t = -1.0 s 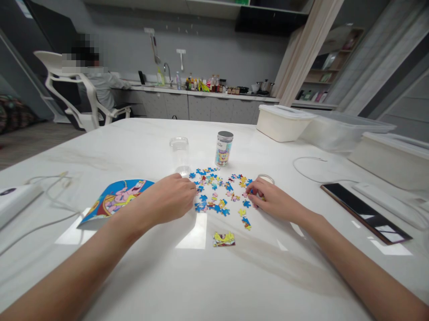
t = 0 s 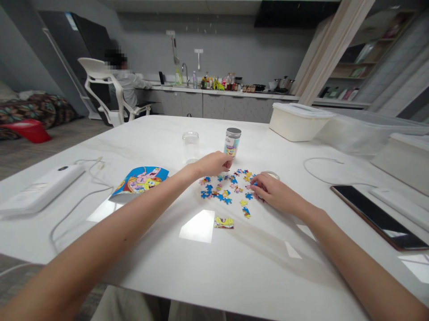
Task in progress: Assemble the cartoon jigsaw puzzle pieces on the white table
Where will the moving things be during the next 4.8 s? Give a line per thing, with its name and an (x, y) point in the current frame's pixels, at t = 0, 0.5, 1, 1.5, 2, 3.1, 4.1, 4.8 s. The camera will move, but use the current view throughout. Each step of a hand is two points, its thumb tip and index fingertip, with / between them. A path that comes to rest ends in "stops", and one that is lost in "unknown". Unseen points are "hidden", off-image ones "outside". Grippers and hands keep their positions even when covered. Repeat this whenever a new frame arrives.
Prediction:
yellow and white puzzle piece: (226, 169) (231, 191) (230, 203) (225, 212) stops
left hand: (226, 170)/(228, 171) (231, 201)/(231, 193) (218, 203)/(216, 207) (212, 229)/(213, 228) (211, 228)/(213, 228) (210, 227)/(214, 227) (213, 223)/(216, 215) (211, 224)/(219, 213)
right hand: (252, 185)/(252, 187) (235, 196)/(233, 202) (232, 204)/(229, 205) (229, 208)/(226, 210) (239, 209)/(224, 214) (239, 208)/(223, 214) (286, 174)/(280, 184) (277, 181)/(267, 186)

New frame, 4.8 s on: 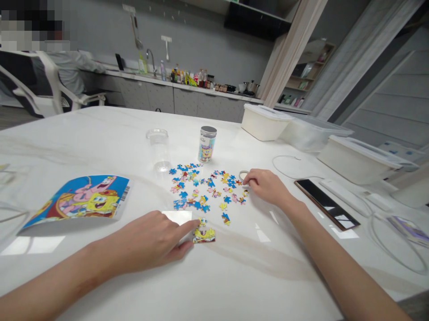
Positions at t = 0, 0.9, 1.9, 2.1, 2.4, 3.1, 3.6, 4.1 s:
left hand: (188, 241)/(196, 224) (188, 241)/(196, 225) (176, 207)/(174, 196) (177, 208)/(174, 202) (176, 210)/(174, 204) (167, 206)/(164, 213) (168, 208)/(162, 216) (167, 208)/(162, 217)
right hand: (253, 181)/(244, 187) (252, 182)/(244, 189) (251, 183)/(243, 190) (251, 184)/(243, 190) (252, 184)/(244, 191) (252, 184)/(243, 191) (252, 184)/(244, 191) (252, 195)/(247, 195)

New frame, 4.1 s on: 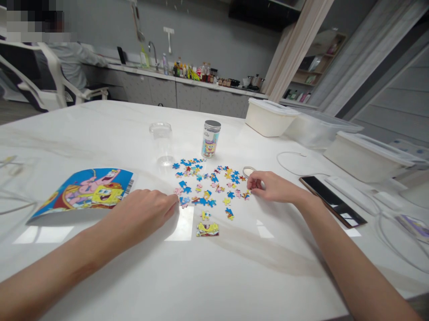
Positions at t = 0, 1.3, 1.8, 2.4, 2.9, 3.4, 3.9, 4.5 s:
yellow puzzle piece with cartoon eye: hidden (247, 188) (236, 198) (212, 214) (212, 216) (213, 214) (214, 209) (216, 205)
left hand: (171, 202)/(166, 211) (191, 231)/(197, 223) (191, 231)/(195, 224) (188, 232)/(199, 234) (187, 233)/(200, 235) (188, 233)/(197, 235) (191, 232)/(196, 225) (191, 232)/(195, 225)
right hand: (256, 191)/(250, 191) (255, 195)/(246, 192) (237, 196)/(235, 199) (213, 212)/(213, 214) (213, 212)/(213, 214) (215, 209)/(212, 211) (218, 206)/(210, 207) (217, 206)/(213, 203)

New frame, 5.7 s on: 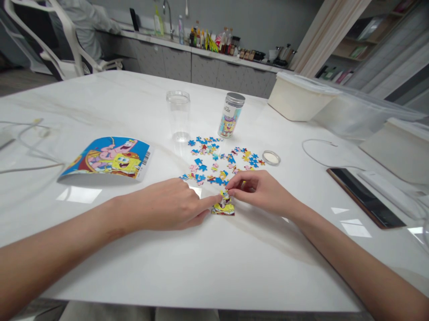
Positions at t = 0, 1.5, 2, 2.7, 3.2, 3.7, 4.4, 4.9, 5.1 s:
left hand: (205, 208)/(215, 200) (200, 210)/(219, 212) (207, 200)/(206, 194) (214, 198)/(213, 196) (213, 201)/(214, 200) (212, 206)/(212, 204) (216, 210)/(208, 206) (211, 199)/(208, 200) (210, 194)/(205, 196)
right hand: (229, 193)/(227, 194) (227, 197)/(226, 198) (230, 189)/(229, 194) (231, 188)/(230, 194) (231, 188)/(229, 193) (231, 189)/(229, 193) (245, 173)/(241, 176) (256, 174)/(256, 175) (253, 181)/(258, 184)

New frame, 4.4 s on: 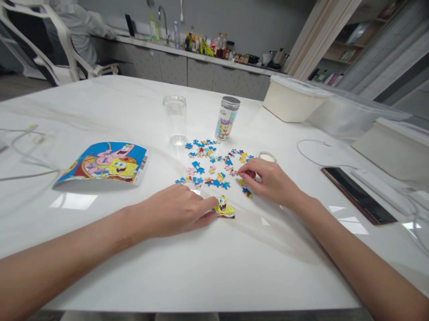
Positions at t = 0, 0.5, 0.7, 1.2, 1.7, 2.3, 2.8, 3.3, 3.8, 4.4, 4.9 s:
red and yellow puzzle piece: hidden hidden hidden hidden hidden hidden (261, 163) (261, 163) (259, 162) (253, 172) (234, 198)
left hand: (214, 212)/(206, 208) (209, 201)/(206, 202) (208, 197)/(203, 198) (207, 203)/(203, 207) (204, 204)/(207, 205) (203, 209)/(211, 207) (202, 210)/(212, 208) (203, 209)/(210, 208) (203, 210)/(211, 208) (205, 209)/(212, 206) (202, 210)/(217, 210)
right hand: (242, 175)/(239, 177) (253, 175)/(253, 177) (250, 182)/(256, 185) (255, 178)/(258, 184) (255, 182)/(256, 184) (256, 180)/(248, 182) (267, 164)/(258, 163) (266, 162)/(261, 163) (261, 165)/(256, 164) (253, 173)/(254, 173) (233, 194)/(233, 197)

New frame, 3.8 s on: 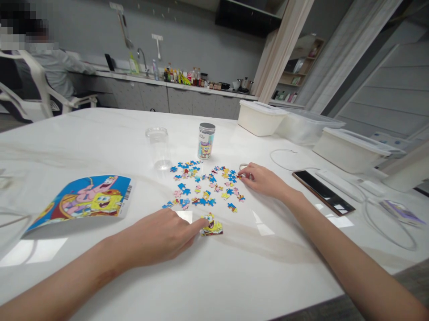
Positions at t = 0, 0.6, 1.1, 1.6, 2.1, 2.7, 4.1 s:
red and yellow puzzle piece: (239, 177) (234, 187) (220, 214) (221, 207) (217, 215) (218, 215) (215, 208)
right hand: (242, 178)/(238, 178) (235, 187)/(236, 187) (218, 210)/(219, 213) (220, 202)/(221, 204) (217, 211)/(216, 213) (216, 211)/(216, 212) (216, 207)/(212, 208)

